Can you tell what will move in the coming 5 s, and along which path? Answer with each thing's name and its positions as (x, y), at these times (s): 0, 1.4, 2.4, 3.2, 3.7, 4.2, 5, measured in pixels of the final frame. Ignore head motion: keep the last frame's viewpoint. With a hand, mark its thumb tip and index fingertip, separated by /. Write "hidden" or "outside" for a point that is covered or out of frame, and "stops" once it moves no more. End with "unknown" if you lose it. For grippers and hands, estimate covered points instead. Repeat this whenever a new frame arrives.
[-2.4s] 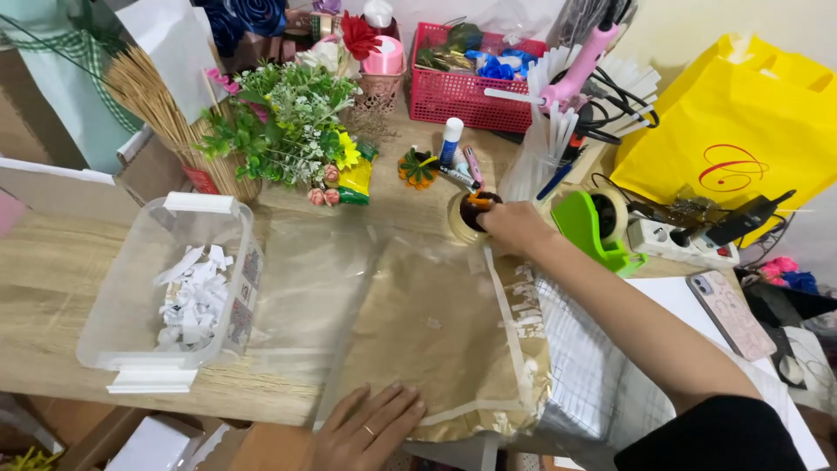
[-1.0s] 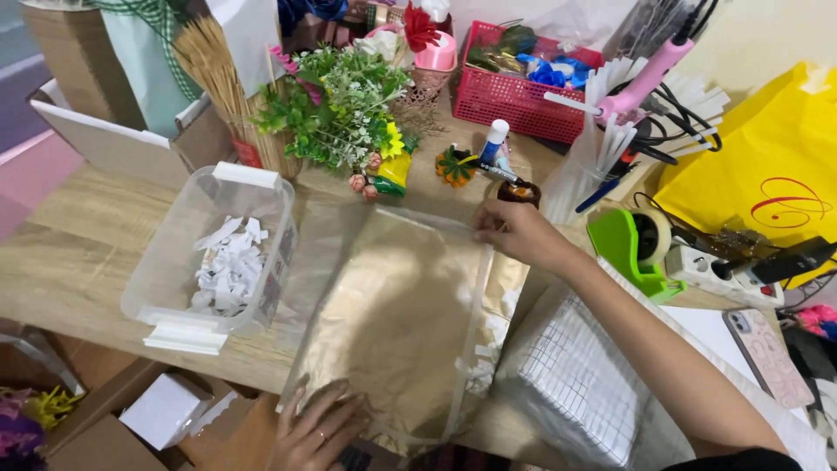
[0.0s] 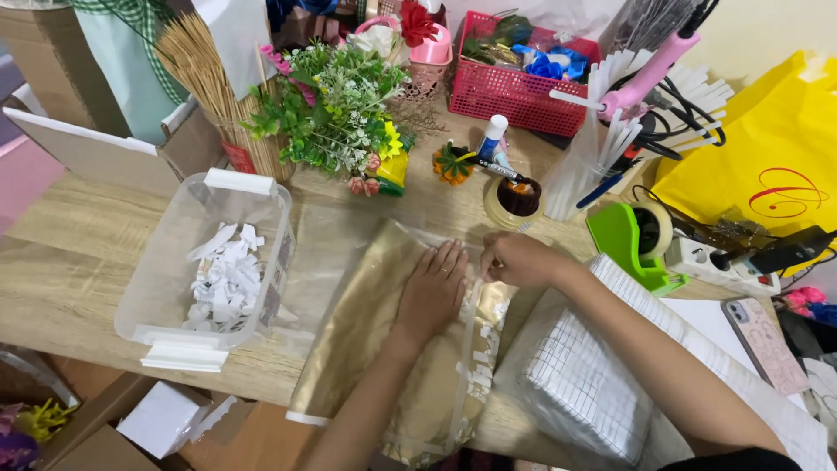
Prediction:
gold foil sheet in clear plastic sleeve: (399, 338) (399, 336) (413, 295) (377, 292) stops
small piece of clear tape: hidden hidden (740, 243) (681, 262) (733, 281) (835, 322) (749, 339)
left hand: (465, 279)/(467, 252) (393, 259)/(370, 219) (396, 248)/(392, 220) (355, 263)/(357, 230) unknown
right hand: (489, 277)/(483, 280) (399, 228)/(391, 205) (734, 255)/(739, 233) (690, 283)/(697, 284) (744, 294)/(745, 280) outside (817, 380)/(806, 388)

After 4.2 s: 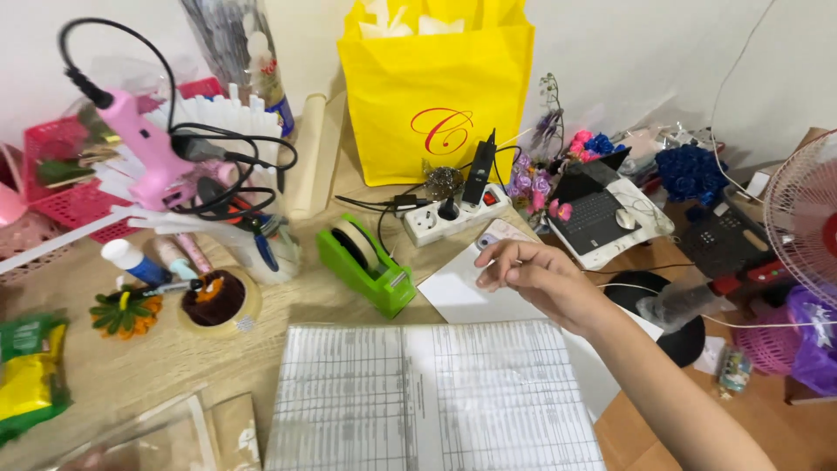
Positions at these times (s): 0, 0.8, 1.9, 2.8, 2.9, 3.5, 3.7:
small piece of clear tape: (481, 272) outside outside outside outside outside outside
right hand: (505, 272)/(500, 278) outside (285, 456)/(282, 441) outside outside outside outside

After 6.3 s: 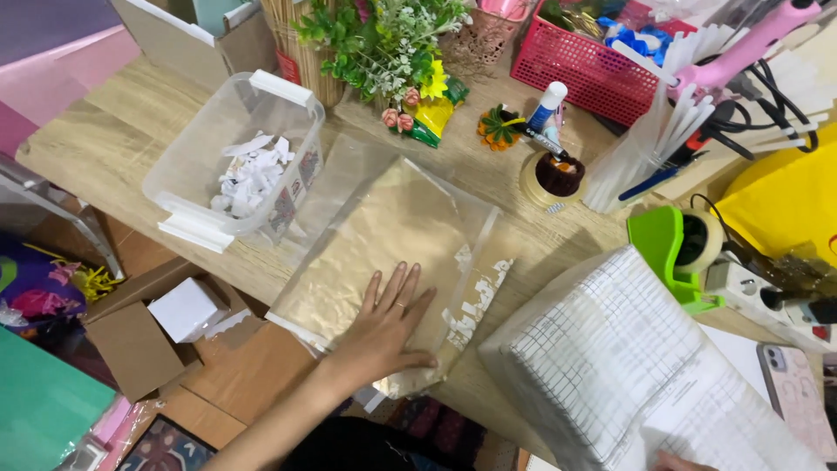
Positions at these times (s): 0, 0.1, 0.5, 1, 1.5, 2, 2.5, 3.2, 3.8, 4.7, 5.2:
gold foil sheet in clear plastic sleeve: (390, 268) (388, 269) (385, 260) (393, 238) (395, 232) (392, 229) (388, 226) (394, 233) (395, 235) (392, 237) (385, 241)
small white tape backing strip: hidden hidden hidden hidden hidden hidden hidden hidden (406, 303) (452, 306) (438, 326)
left hand: (440, 369)/(436, 296) (433, 356)/(434, 294) (416, 313)/(424, 265) (386, 279)/(405, 243) (377, 259)/(396, 227) (313, 210)/(348, 205) (383, 251)/(405, 231) (398, 275)/(385, 266) (400, 282)/(393, 270) (411, 299)/(416, 252) (437, 323)/(436, 327)

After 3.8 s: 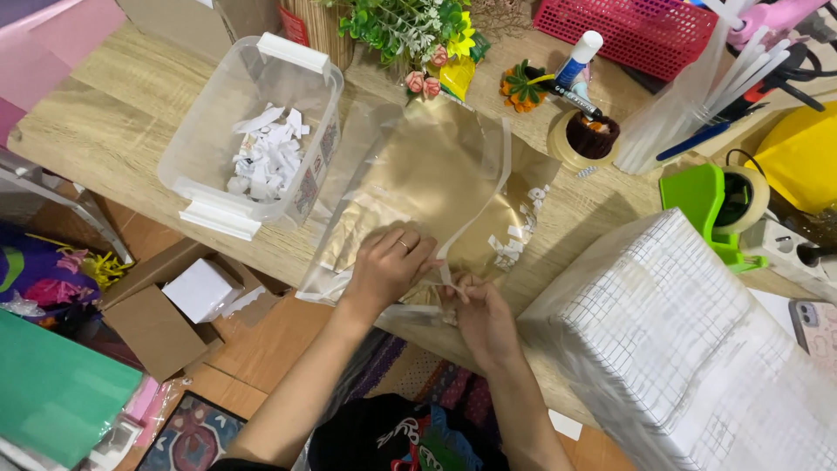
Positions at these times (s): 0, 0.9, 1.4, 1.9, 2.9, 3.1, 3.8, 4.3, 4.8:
gold foil sheet in clear plastic sleeve: (429, 207) (426, 209) (424, 215) (423, 223) (423, 223) (423, 223) (418, 224) (417, 219) (417, 216)
small white tape backing strip: (447, 277) (494, 278) (492, 301) (399, 254) hidden hidden hidden hidden hidden
left hand: (445, 257)/(433, 244) (457, 274)/(462, 224) (495, 299)/(490, 302) (409, 258)/(415, 253) (263, 151)/(293, 113) (284, 139)/(279, 132) (269, 131)/(279, 124) (274, 159)/(289, 142) (272, 147)/(282, 140)
right hand: (465, 287)/(472, 302) (509, 283)/(491, 294) (495, 312)/(480, 313) (485, 306)/(478, 270) (499, 302)/(497, 281) (499, 297)/(514, 266) (501, 194)/(503, 181) (494, 206)/(512, 190) (481, 209)/(508, 196)

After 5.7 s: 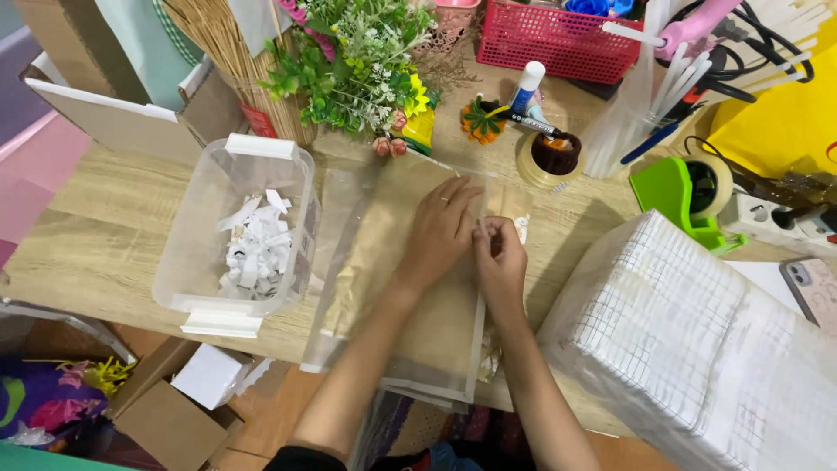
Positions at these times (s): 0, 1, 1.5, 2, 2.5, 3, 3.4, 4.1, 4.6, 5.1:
gold foil sheet in clear plastic sleeve: (405, 275) (407, 273) (404, 272) (413, 275) (415, 265) (427, 252) (421, 270) stops
small white tape backing strip: hidden (478, 245) (475, 263) (508, 423) outside outside (700, 284) (575, 314) hidden hidden
left hand: (465, 210)/(479, 190) (468, 233)/(485, 216) (468, 235)/(488, 217) (475, 227)/(476, 198) (469, 228)/(478, 206) (477, 223)/(491, 203) (617, 290)/(620, 266) (570, 335)/(566, 330) (247, 214)/(254, 223) (274, 237)/(270, 233)
right hand: (479, 229)/(482, 224) (480, 246)/(482, 248) (475, 263)/(479, 266) (532, 430)/(529, 420) outside outside (722, 300)/(703, 279) (614, 345)/(585, 293) (647, 355)/(624, 302) (707, 378)/(688, 333)

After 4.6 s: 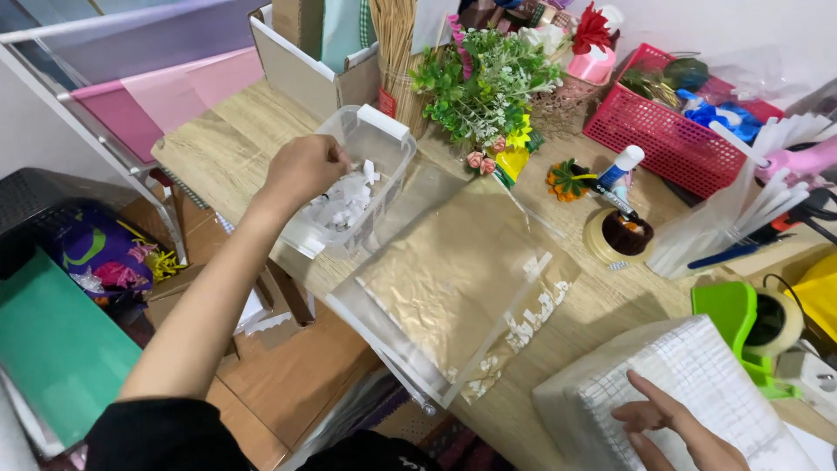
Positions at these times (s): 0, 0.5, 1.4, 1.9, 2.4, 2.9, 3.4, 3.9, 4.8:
gold foil sheet in clear plastic sleeve: (451, 285) (451, 285) (451, 285) (451, 285) (451, 285) (451, 285) (462, 269) stops
left hand: (340, 162)/(341, 172) (346, 197)/(343, 194) (351, 166)/(342, 172) (361, 174)/(347, 178) (338, 164)/(357, 154) (310, 125)/(335, 105) (442, 390)/(458, 353) (451, 362)/(452, 358) (399, 367)/(401, 389)
right hand: (634, 438)/(631, 376) outside/(686, 441) outside/(668, 451) outside/(668, 457) outside/(671, 459) outside/(612, 462) (472, 422)/(478, 389) (452, 401)/(458, 369) (446, 417)/(439, 402)

